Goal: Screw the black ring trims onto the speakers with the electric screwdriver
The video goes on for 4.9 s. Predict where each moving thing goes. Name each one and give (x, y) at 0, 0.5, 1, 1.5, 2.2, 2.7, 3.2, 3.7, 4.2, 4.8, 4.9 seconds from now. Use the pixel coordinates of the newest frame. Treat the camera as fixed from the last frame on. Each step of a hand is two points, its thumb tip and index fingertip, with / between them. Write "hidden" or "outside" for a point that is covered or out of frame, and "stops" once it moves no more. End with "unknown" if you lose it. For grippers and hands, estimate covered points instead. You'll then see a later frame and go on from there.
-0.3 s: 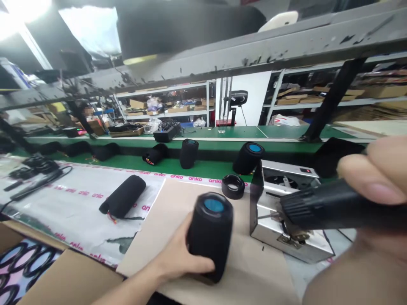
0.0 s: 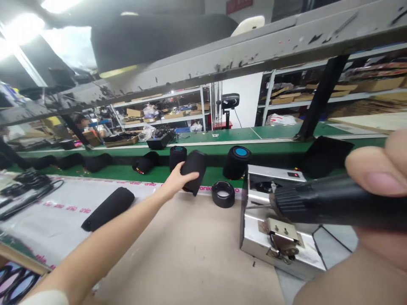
black electric screwdriver: hidden hidden (371, 152) (211, 190) (222, 245) (236, 238) (231, 255) (240, 298) outside outside (234, 304)
black cylindrical speaker: (193, 172) (203, 159) (185, 163) stops
black cylindrical speaker: (177, 158) (177, 158) (174, 160) (165, 199) (168, 221) (166, 232) (154, 231) (154, 232) (147, 234) (154, 234) (157, 233)
black ring trim: (223, 191) (223, 191) (223, 191) hidden hidden (218, 220) (217, 224) (226, 291) (219, 301) outside (223, 304)
left hand: (198, 173)/(188, 163) (206, 151)/(201, 147) (176, 155)/(172, 151) (172, 204)/(166, 184) (165, 247)/(168, 199) (158, 265)/(168, 202) (159, 257)/(143, 197) (169, 249)/(143, 196) (160, 246)/(141, 192) (160, 256)/(152, 196) (160, 258)/(158, 204)

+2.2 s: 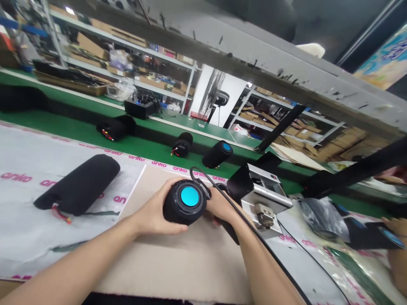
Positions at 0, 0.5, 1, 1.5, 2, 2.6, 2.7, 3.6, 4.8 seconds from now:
black electric screwdriver: (224, 222) (244, 217) (234, 229) (235, 257) (233, 266) (227, 263) (226, 261) (233, 216) (222, 212)
black cylindrical speaker: (184, 202) (182, 213) (185, 213) (183, 213) (183, 215) (180, 215) (180, 213) (182, 223) (184, 225)
black ring trim: hidden (219, 202) (215, 206) (218, 253) (216, 261) (212, 264) (211, 262) (196, 219) (188, 221)
left hand: (188, 227)/(188, 181) (182, 243)/(186, 183) (186, 236)/(188, 178) (195, 228)/(178, 176) (194, 227)/(175, 170) (190, 235)/(179, 176) (190, 238)/(183, 185) (192, 259)/(187, 186) (197, 267)/(188, 190)
right hand: (197, 200)/(201, 202) (221, 205)/(230, 189) (219, 223)/(226, 199) (229, 278)/(225, 234) (231, 299)/(219, 239) (231, 282)/(214, 240) (229, 282)/(215, 240) (198, 247)/(208, 193) (203, 245)/(195, 192)

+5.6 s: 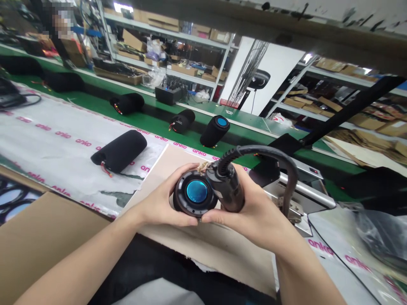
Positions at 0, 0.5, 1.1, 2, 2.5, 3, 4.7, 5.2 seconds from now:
black electric screwdriver: (229, 188) (235, 197) (288, 199) outside outside (339, 139) (392, 118) outside
black cylindrical speaker: (193, 195) (196, 193) (233, 207) (245, 214) (250, 215) stops
black ring trim: (196, 192) (196, 190) (233, 203) (245, 211) (251, 212) stops
left hand: (198, 225)/(199, 165) (206, 224)/(201, 168) (246, 225)/(234, 182) (258, 235)/(246, 188) (268, 242)/(254, 190) (263, 242)/(255, 191) (261, 239)/(255, 199) (271, 247)/(251, 203)
right hand: (200, 215)/(207, 167) (208, 211)/(217, 170) unknown

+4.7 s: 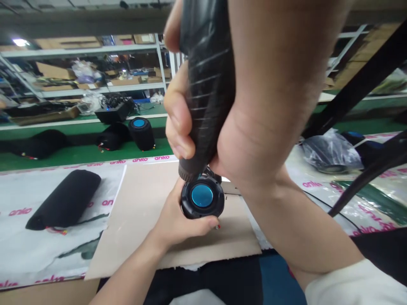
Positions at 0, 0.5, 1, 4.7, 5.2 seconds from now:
black electric screwdriver: (209, 80) (262, 89) (328, 99) hidden (265, 47)
black cylindrical speaker: (202, 197) (202, 201) (202, 199) (159, 137) (159, 137)
black cylindrical speaker: (142, 133) (142, 133) (142, 133) (114, 136) (148, 180)
left hand: (216, 216)/(202, 183) (221, 220)/(204, 187) (221, 220)/(201, 174) (119, 122)/(108, 117) (155, 180)/(130, 149)

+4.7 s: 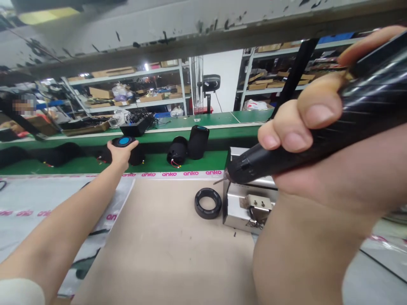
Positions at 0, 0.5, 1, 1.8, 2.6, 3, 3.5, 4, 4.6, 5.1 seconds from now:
black electric screwdriver: hidden (254, 83) (213, 200) (212, 208) (144, 221) (188, 245) (189, 241) (194, 240) (192, 233) (190, 236)
black cylindrical speaker: (128, 150) (145, 203) (124, 226) (97, 248) (86, 274) (109, 265) (108, 270) (108, 270) (76, 286) (116, 264)
black ring trim: (208, 202) (208, 202) (190, 207) (189, 195) (122, 240) (159, 234) (159, 239) (162, 241) (158, 243) (157, 241)
left hand: (134, 138)/(126, 133) (152, 203)/(134, 168) (165, 242)/(152, 193) (155, 262)/(148, 200) (141, 282)/(156, 211) (177, 265)/(157, 205) (176, 274)/(162, 209) (179, 286)/(163, 207) outside/(167, 211) (167, 280)/(168, 212)

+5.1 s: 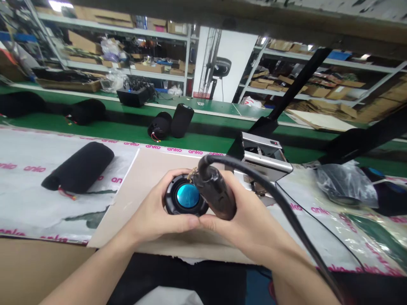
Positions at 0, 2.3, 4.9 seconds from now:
black electric screwdriver: (218, 194) hidden (389, 140)
black cylindrical speaker: (186, 197) (224, 203) (227, 204)
black ring trim: (188, 196) (226, 200) (227, 200)
left hand: (200, 223)/(193, 175) (242, 222)/(228, 181) (245, 234)/(224, 177)

